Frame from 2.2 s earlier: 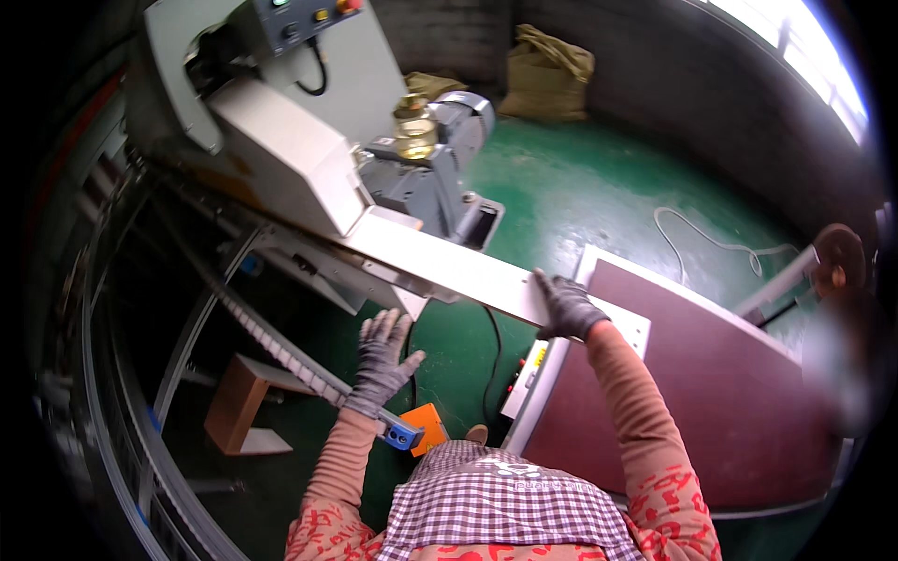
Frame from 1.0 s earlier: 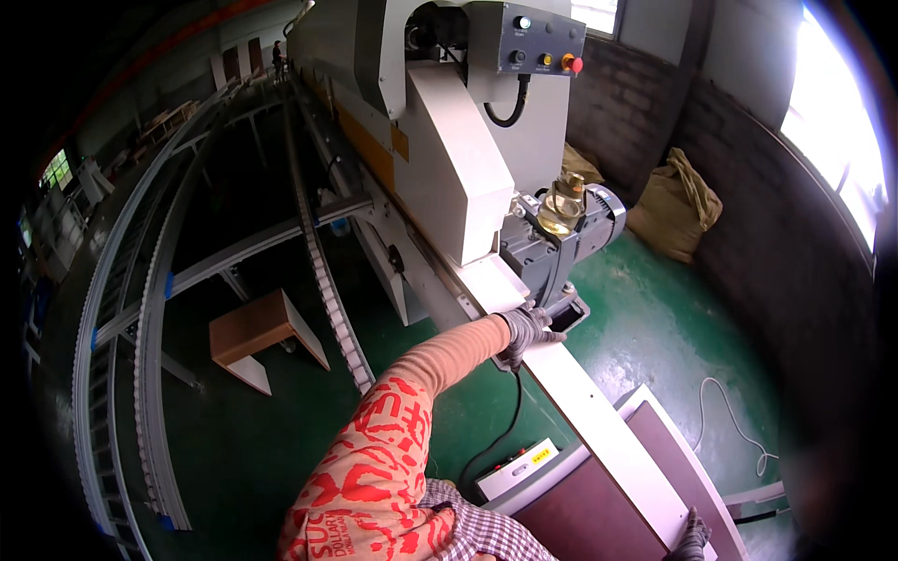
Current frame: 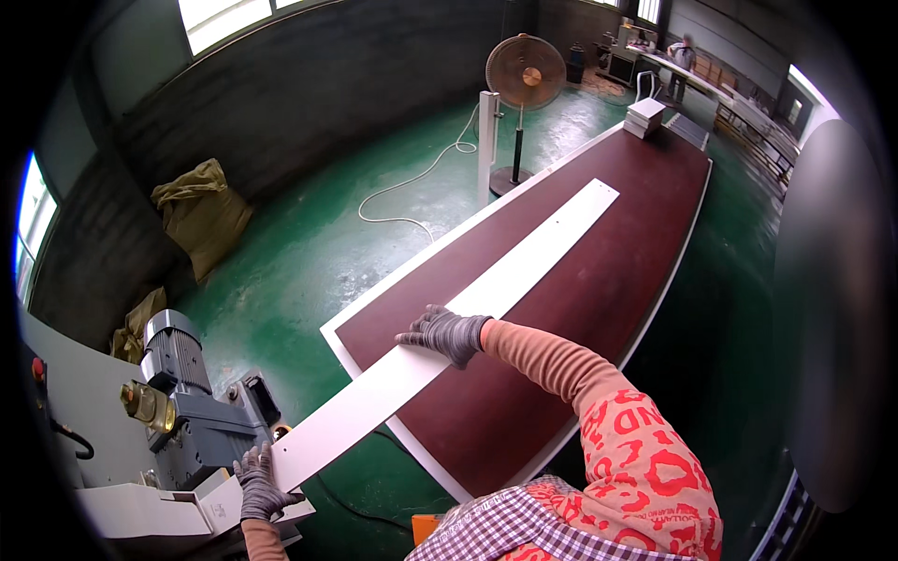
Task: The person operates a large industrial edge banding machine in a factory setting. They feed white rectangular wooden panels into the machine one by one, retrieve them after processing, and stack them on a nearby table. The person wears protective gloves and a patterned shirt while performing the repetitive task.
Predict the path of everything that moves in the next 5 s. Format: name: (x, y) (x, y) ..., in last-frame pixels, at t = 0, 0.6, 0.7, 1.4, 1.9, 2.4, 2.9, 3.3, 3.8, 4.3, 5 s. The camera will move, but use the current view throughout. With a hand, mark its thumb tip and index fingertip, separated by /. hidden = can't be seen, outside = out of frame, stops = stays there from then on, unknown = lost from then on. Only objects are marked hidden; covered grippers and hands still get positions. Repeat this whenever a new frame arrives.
long white panel with drilled holes: (446, 334) (439, 351) (423, 365) (379, 393) (482, 322) (483, 265) (466, 297) (504, 260) (622, 148) stops
left hand: (308, 504)/(262, 445) (342, 468)/(309, 415) (364, 452)/(331, 396) (356, 458)/(317, 404) (404, 434)/(369, 385) (420, 356)/(395, 310) (446, 345)/(426, 301) (450, 354)/(415, 318) (601, 278)/(573, 268) (652, 198)/(640, 187) (628, 149)/(626, 148)
right hand: (461, 363)/(401, 335) (524, 305)/(534, 255) (522, 319)/(519, 319) (522, 270)/(514, 277) (542, 256)/(537, 273) (533, 289)/(525, 289) (670, 388)/(664, 393) (696, 439)/(692, 446) (742, 294)/(735, 298) (700, 179)/(697, 182) (656, 117)/(646, 120)

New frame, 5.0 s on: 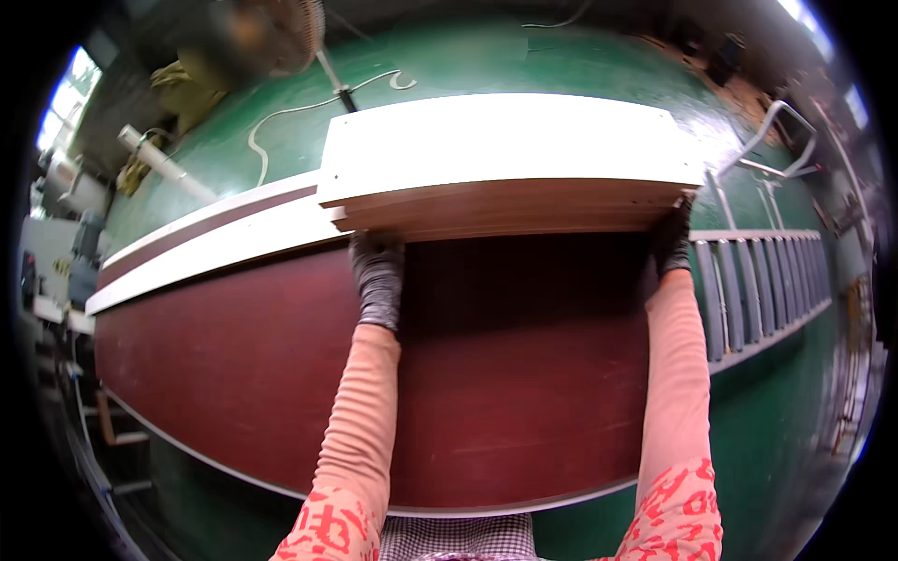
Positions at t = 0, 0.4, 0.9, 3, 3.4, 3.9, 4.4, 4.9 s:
long white panel with drilled holes: (213, 248) (213, 248) (213, 248) (152, 270) (125, 278) (137, 270) (153, 261) (119, 273)
stack of short white panels: (512, 163) (519, 196) (538, 312) (218, 382) stops
left hand: (390, 232)/(384, 226) (388, 262)/(387, 265) (430, 378)/(426, 358) (195, 494)/(194, 488) (204, 517)/(207, 516) (162, 506)/(163, 503) (135, 461)/(138, 460) (87, 386)/(89, 383)
right hand: (687, 193)/(659, 183) (697, 217)/(682, 204) (710, 325)/(711, 305) (185, 293)/(178, 247) (132, 304)/(132, 271) (141, 287)/(142, 254) (143, 288)/(149, 249) (116, 290)/(119, 261)

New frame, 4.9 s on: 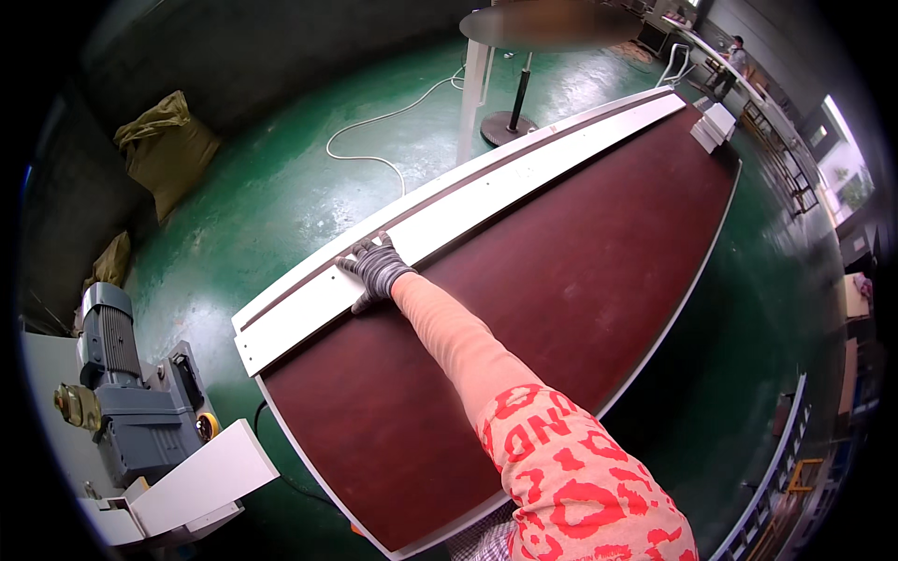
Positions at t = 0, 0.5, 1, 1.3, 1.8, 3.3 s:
long white panel with drilled holes: (477, 199) (478, 199) (494, 190) stops
long plain white panel: (203, 481) (203, 481) (277, 423) (300, 403) (297, 410) (389, 330)
left hand: outside outside (259, 538)/(192, 506) (231, 527)/(173, 485) (225, 517)/(177, 480) (253, 494)/(203, 430)
right hand: (359, 313)/(340, 256) (412, 278)/(390, 232) (442, 448)/(414, 426) (322, 449)/(304, 440) (320, 409)/(317, 409) (326, 382)/(320, 384)

